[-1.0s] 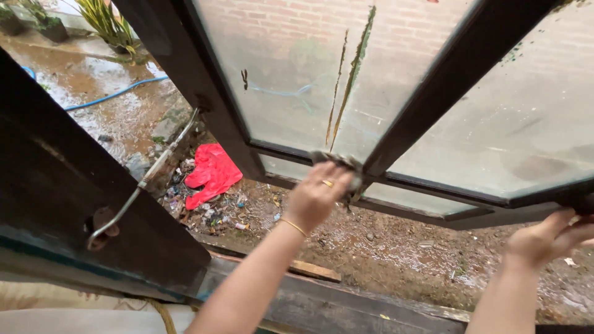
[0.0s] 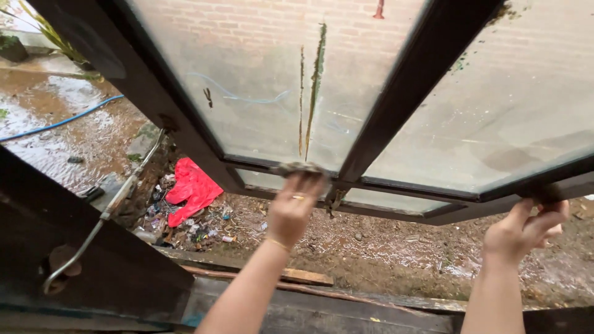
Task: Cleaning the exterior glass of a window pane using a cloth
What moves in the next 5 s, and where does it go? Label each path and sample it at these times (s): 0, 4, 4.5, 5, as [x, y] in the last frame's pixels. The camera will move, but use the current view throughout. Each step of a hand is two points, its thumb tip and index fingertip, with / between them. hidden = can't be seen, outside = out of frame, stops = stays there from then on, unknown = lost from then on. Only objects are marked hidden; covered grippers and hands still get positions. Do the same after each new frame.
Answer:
gray cleaning cloth: [303, 173] [227, 122] [218, 132] outside
left hand: [311, 189]/[324, 177] [244, 144]/[224, 120] [238, 148]/[210, 129] outside

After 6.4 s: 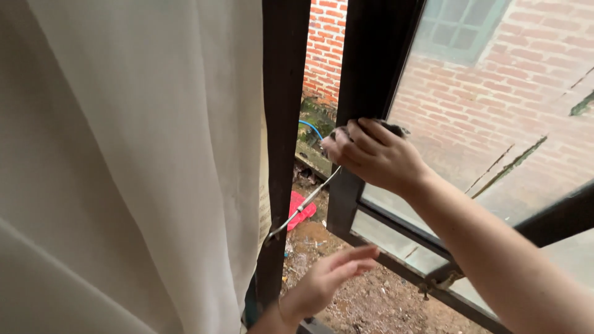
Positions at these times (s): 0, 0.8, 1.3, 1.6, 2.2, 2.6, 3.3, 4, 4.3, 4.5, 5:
gray cleaning cloth: [364, 134] [557, 62] hidden hidden hidden [420, 199] [396, 212] [390, 219] [439, 248] [449, 260] [447, 256]
left hand: [358, 266]/[375, 253] [353, 279]/[368, 265] [348, 283]/[361, 268] [355, 285]/[367, 271] [355, 287]/[370, 272] [328, 303]/[330, 288] [312, 311]/[315, 297] [313, 312]/[318, 303] stops
right hand: [345, 136]/[328, 140] [481, 61]/[495, 52] outside unknown

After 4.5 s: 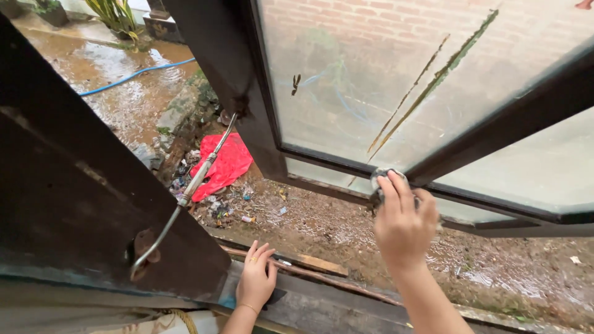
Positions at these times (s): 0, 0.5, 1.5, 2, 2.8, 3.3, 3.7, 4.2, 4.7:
gray cleaning cloth: [386, 184] [384, 178] [466, 26] [420, 34] outside outside [319, 134] [362, 153] [309, 154]
right hand: [392, 193]/[383, 177] [371, 180]/[361, 171] [441, 72]/[457, 18] [413, 61]/[418, 55] outside outside [300, 137]/[300, 136] [343, 152]/[338, 147] [303, 162]/[284, 156]

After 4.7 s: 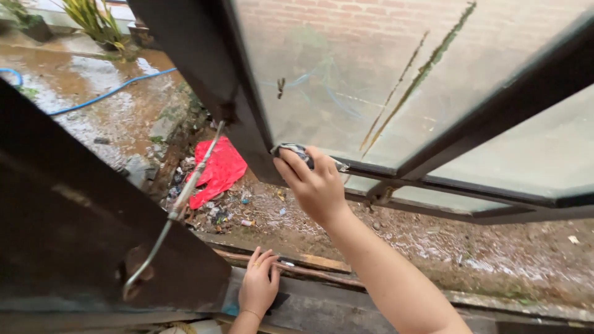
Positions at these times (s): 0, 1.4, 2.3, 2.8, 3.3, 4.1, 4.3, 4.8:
gray cleaning cloth: [303, 156] [442, 185] [564, 175] outside outside outside outside outside
left hand: [275, 266]/[279, 259] [270, 265]/[274, 258] [267, 262]/[270, 256] stops
right hand: [297, 164]/[278, 159] [440, 191]/[442, 183] [545, 175]/[570, 167] outside outside outside [584, 101]/[574, 70] outside

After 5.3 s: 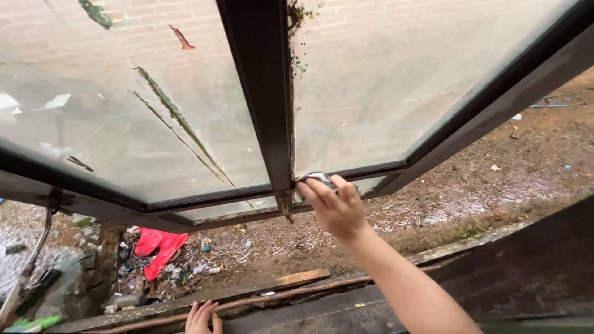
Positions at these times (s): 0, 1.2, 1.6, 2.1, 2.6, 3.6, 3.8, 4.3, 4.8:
gray cleaning cloth: [316, 183] [314, 145] [440, 108] [388, 170] [362, 198] [294, 206] [300, 206] [298, 208] [354, 199]
right hand: [310, 189]/[302, 183] [326, 161]/[315, 152] [437, 111]/[457, 98] [379, 172]/[391, 163] [358, 199]/[374, 193] [294, 203]/[296, 199] [299, 213]/[296, 205] [294, 213]/[295, 204] [354, 202]/[359, 194]

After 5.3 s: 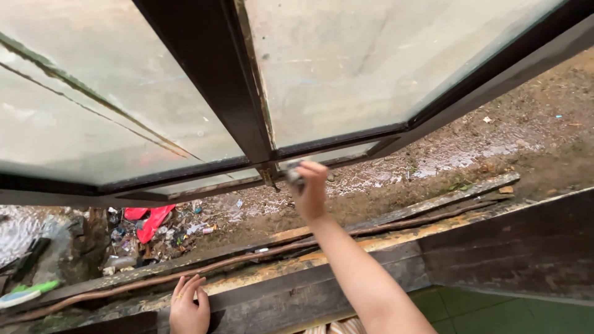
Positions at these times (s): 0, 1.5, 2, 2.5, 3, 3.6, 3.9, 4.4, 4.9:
gray cleaning cloth: [296, 174] [326, 170] [371, 153] [361, 160] [354, 164] [363, 160] [320, 170] [359, 157] [362, 159]
right hand: [292, 172]/[298, 166] [324, 169]/[331, 161] [381, 145]/[387, 146] [370, 147]/[373, 149] [365, 154]/[365, 155] [368, 154]/[373, 155] [321, 165]/[327, 165] [363, 151]/[368, 152] [360, 148]/[360, 151]

